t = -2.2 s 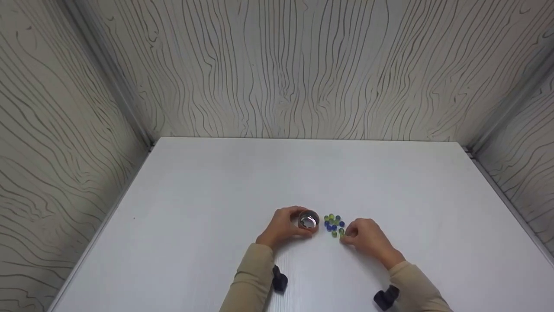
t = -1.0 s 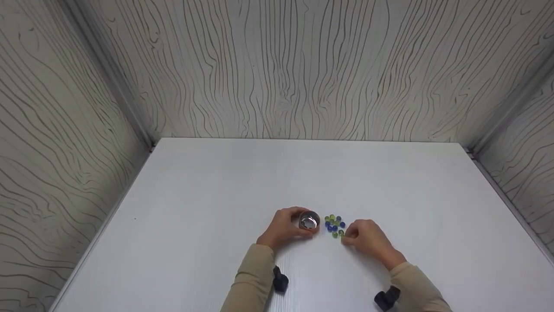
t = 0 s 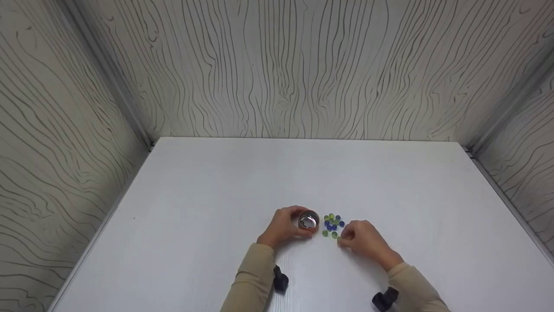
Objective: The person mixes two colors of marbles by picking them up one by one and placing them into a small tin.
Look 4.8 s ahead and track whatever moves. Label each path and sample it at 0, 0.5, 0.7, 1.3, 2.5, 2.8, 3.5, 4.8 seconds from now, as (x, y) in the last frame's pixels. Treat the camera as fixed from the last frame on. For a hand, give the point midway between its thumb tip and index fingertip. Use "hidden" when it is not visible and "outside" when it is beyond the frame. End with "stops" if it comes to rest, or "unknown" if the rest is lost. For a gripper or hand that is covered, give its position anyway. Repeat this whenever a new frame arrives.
green glass marble: (334, 234) (326, 236) (322, 236) stops
right hand: (346, 248) (338, 250) (335, 249) (331, 248) (328, 237) (327, 235) (323, 231) (322, 231)

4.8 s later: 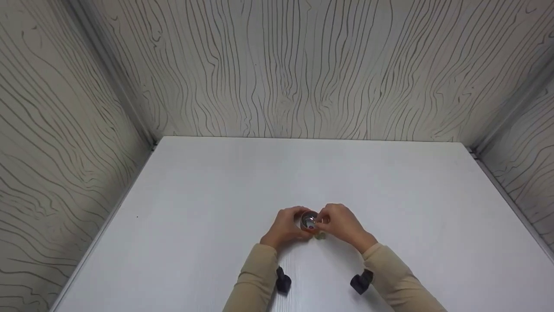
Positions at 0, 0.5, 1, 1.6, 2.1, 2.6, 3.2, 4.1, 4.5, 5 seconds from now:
right hand: (324, 231) (327, 234) (330, 237) (330, 241) stops

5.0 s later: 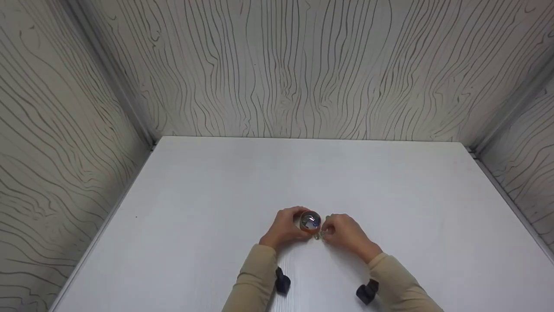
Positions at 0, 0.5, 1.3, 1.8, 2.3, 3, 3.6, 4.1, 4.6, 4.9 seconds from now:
green glass marble: (324, 232) (322, 230) (323, 228) (321, 224) (319, 223) (318, 221) (316, 221) (307, 224) stops
right hand: (331, 241) (330, 239) (329, 236) (328, 233) (326, 232) (323, 232) (322, 232) (324, 232) (327, 234) (327, 236)

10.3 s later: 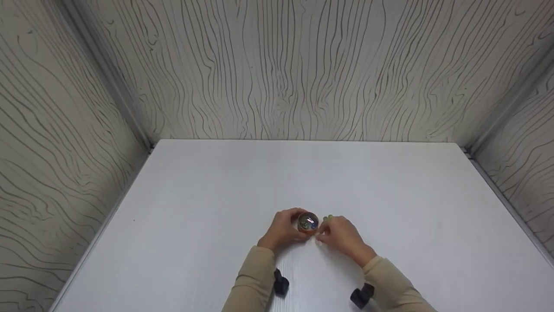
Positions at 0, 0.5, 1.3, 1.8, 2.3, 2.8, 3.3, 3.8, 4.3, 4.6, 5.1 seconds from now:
green glass marble: (318, 234) (319, 232) (317, 228) (316, 227) (315, 226) (314, 225) (314, 225) (309, 226) stops

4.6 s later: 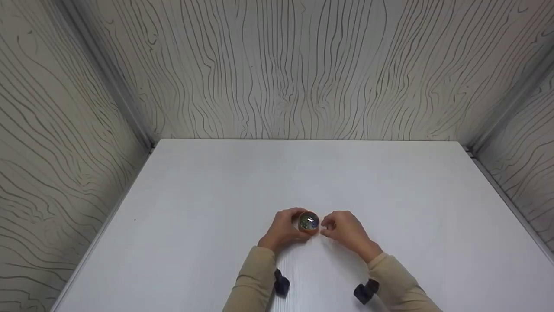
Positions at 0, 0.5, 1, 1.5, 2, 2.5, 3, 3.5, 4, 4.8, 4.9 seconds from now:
right hand: (328, 237) (332, 238) (339, 237) (345, 236) (350, 234) stops

